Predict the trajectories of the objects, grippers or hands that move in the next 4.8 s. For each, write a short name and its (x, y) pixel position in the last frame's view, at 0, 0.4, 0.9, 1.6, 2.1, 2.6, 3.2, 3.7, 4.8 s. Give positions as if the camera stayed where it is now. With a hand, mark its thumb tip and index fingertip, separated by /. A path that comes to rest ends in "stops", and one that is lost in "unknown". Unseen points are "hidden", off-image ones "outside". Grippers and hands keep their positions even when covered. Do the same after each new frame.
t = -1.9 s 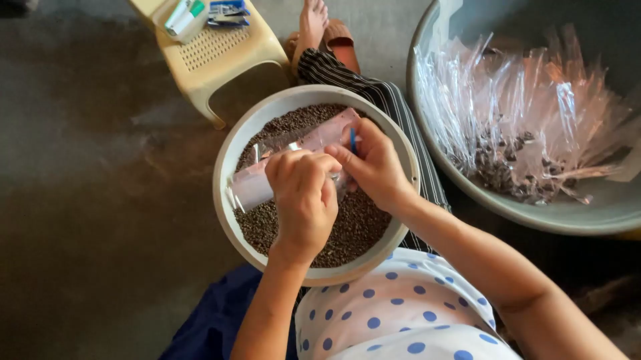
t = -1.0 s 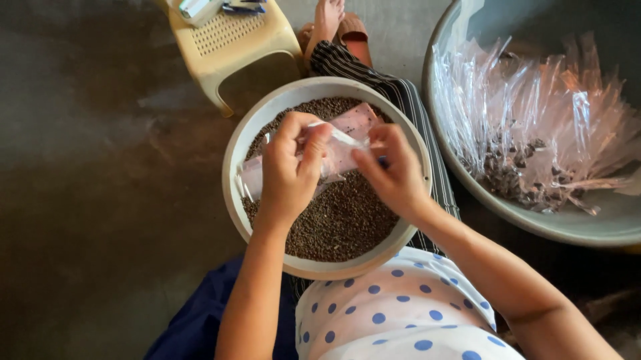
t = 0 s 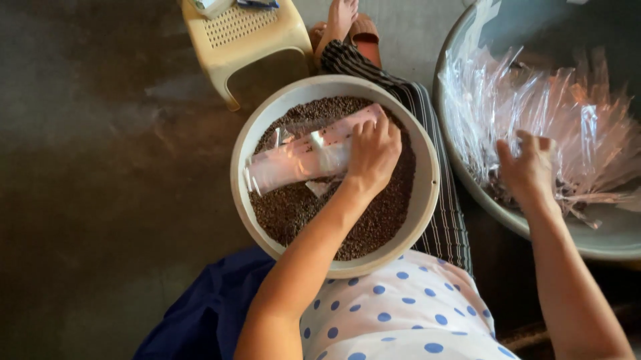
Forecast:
small blue spoon: hidden hidden hidden hidden (375, 214) (378, 158) (378, 180) (398, 176) hidden
small clear plastic bag: hidden (363, 137) (284, 238) (360, 156) (353, 193) (349, 157) (336, 164) (331, 126) hidden
left hand: (387, 142)/(388, 124) (364, 137)/(366, 125) (321, 199)/(270, 181) (404, 201)/(372, 109) (356, 152)/(349, 144) (344, 140)/(347, 133) (299, 110)/(310, 117) (281, 68)/(288, 93) (319, 194)/(287, 175)
right hand: (499, 144)/(518, 133) (371, 147)/(363, 113) (342, 190)/(346, 203) (356, 197)/(355, 182) (356, 215)/(345, 212) (354, 169)/(357, 173) (355, 183)/(353, 177) (375, 175)/(373, 177) (340, 179)/(336, 186)

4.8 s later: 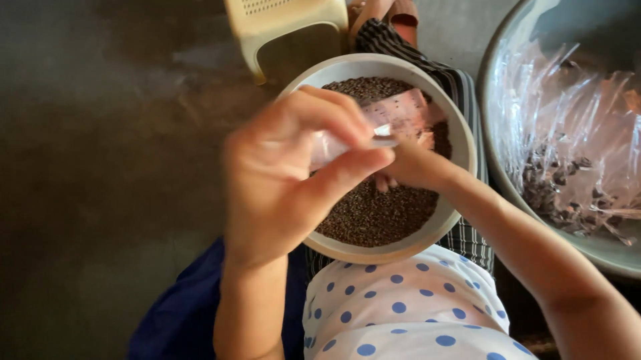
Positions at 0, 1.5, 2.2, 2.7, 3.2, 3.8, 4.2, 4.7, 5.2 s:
small blue spoon: hidden hidden (445, 137) (466, 140) (484, 142) (366, 175) (426, 139) (540, 67) (444, 107)
small clear plastic bag: (379, 143) (416, 119) (400, 150) (430, 89) hidden hidden hidden hidden hidden
small clear plastic bag: hidden hidden hidden hidden (423, 105) (331, 189) (396, 180) (450, 110) (427, 121)
left hand: (386, 168)/(358, 144) (385, 139)/(400, 129) (404, 153)/(404, 143) (393, 28)/(395, 19) (423, 113)/(422, 110) (355, 157)/(298, 130) (423, 187)/(394, 167) (410, 151)/(418, 159) (395, 146)/(419, 140)
right hand: (372, 165)/(367, 171) (414, 148)/(413, 132) (415, 138)/(414, 148) (476, 148)/(467, 142) (511, 113)/(494, 123) (361, 181)/(362, 192) (418, 123)/(411, 140) (508, 60)/(508, 76) (429, 115)/(423, 113)

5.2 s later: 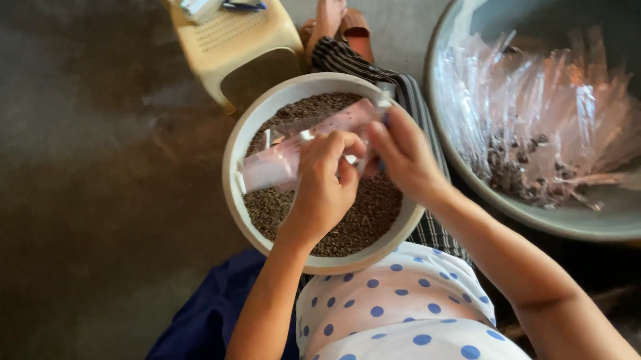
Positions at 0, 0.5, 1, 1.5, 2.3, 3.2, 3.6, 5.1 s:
small blue spoon: (385, 120) (378, 136) (378, 181) hidden hidden (354, 161) hidden (370, 162)
small clear plastic bag: (371, 135) (345, 158) (300, 136) hidden hidden hidden hidden hidden
small clear plastic bag: hidden hidden hidden hidden (293, 182) (340, 193) (321, 166) (341, 183)
left hand: (347, 163)/(364, 155) (341, 162)/(334, 154) (235, 85)/(243, 89) (374, 130)/(376, 141) (308, 181)/(303, 170) (353, 200)/(327, 175) (352, 169)/(330, 139) (343, 165)/(343, 163)
right hand: (373, 129)/(368, 128) (353, 143)/(354, 150) (354, 182)/(354, 179) (504, 123)/(488, 123) (319, 179)/(304, 164) (368, 129)/(355, 141) (343, 180)/(335, 160) (348, 168)/(356, 182)

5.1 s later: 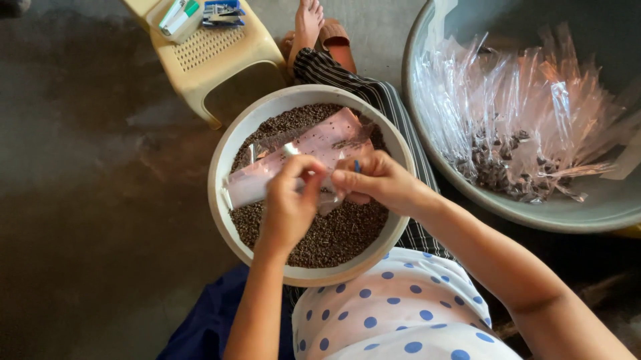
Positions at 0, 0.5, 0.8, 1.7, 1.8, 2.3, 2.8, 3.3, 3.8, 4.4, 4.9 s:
small blue spoon: (357, 167) (402, 169) (515, 136) (457, 131) (447, 131) (381, 126) (371, 137) (363, 145) (357, 152) (367, 196) (503, 132)
small clear plastic bag: (329, 190) (327, 123) hidden hidden hidden hidden hidden hidden hidden hidden hidden
small clear plastic bag: hidden hidden hidden (247, 252) (263, 256) (317, 222) (347, 159) (326, 167) (328, 169) (286, 158) hidden
left hand: (330, 172)/(329, 170) (263, 75)/(272, 74) (371, 120)/(362, 118) (263, 214)/(212, 207) (281, 219)/(241, 214) (332, 182)/(312, 166) (362, 201)/(353, 157) (308, 179)/(323, 164) (325, 182)/(320, 170) (194, 112)/(213, 118) (368, 161)/(364, 167)
right hand: (334, 174)/(343, 188) (378, 170)/(379, 165) (498, 142)/(509, 131) (329, 209)/(325, 214) (323, 194)/(323, 203) (387, 107)/(373, 113) (367, 144)/(357, 151) (343, 168)/(335, 128) (333, 166)/(330, 157) (343, 198)/(347, 202) (487, 129)/(498, 119)

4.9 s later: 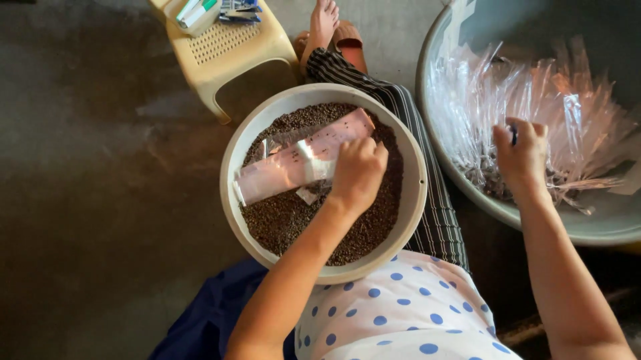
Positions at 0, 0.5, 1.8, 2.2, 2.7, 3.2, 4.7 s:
small blue spoon: (513, 134) hidden (443, 93) (413, 116) (381, 142) (371, 184) hidden
small clear plastic bag: hidden (332, 162) (375, 134) (360, 153) (346, 157) (302, 140) hidden
left hand: (378, 157)/(373, 162) (340, 163)/(342, 151) (337, 169)/(348, 169) (341, 166)/(352, 164) (340, 171)/(339, 160) (262, 108)/(267, 108) (301, 211)/(258, 194)
right hand: (497, 131)/(509, 121) (320, 183)/(313, 173) (421, 92)/(423, 113) (371, 140)/(361, 147) (358, 151)/(360, 160) (345, 183)/(349, 187) (330, 187)/(333, 198)

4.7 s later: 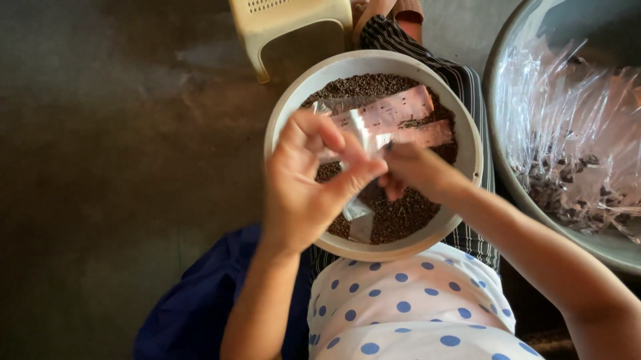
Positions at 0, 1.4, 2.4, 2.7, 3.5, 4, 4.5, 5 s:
small blue spoon: hidden (417, 201) (416, 148) hidden hidden (406, 145) hidden hidden
small clear plastic bag: (359, 205) (378, 162) (387, 143) (422, 97) hidden hidden hidden hidden
small clear plastic bag: hidden hidden hidden hidden (383, 137) (379, 202) (404, 145) (389, 172)
left hand: (379, 173)/(342, 146) (372, 126)/(376, 111) (389, 112)/(387, 120) (390, 50)/(386, 36) (417, 136)/(411, 128) (394, 193)/(377, 186) (451, 158)/(421, 91) (385, 125)/(392, 103)
right hand: (377, 163)/(378, 176) (381, 199)/(375, 194) (394, 148)/(388, 147) (459, 151)/(455, 145) (374, 160)/(368, 159) (412, 113)/(407, 135) (406, 161)/(405, 159) (400, 193)/(393, 199)

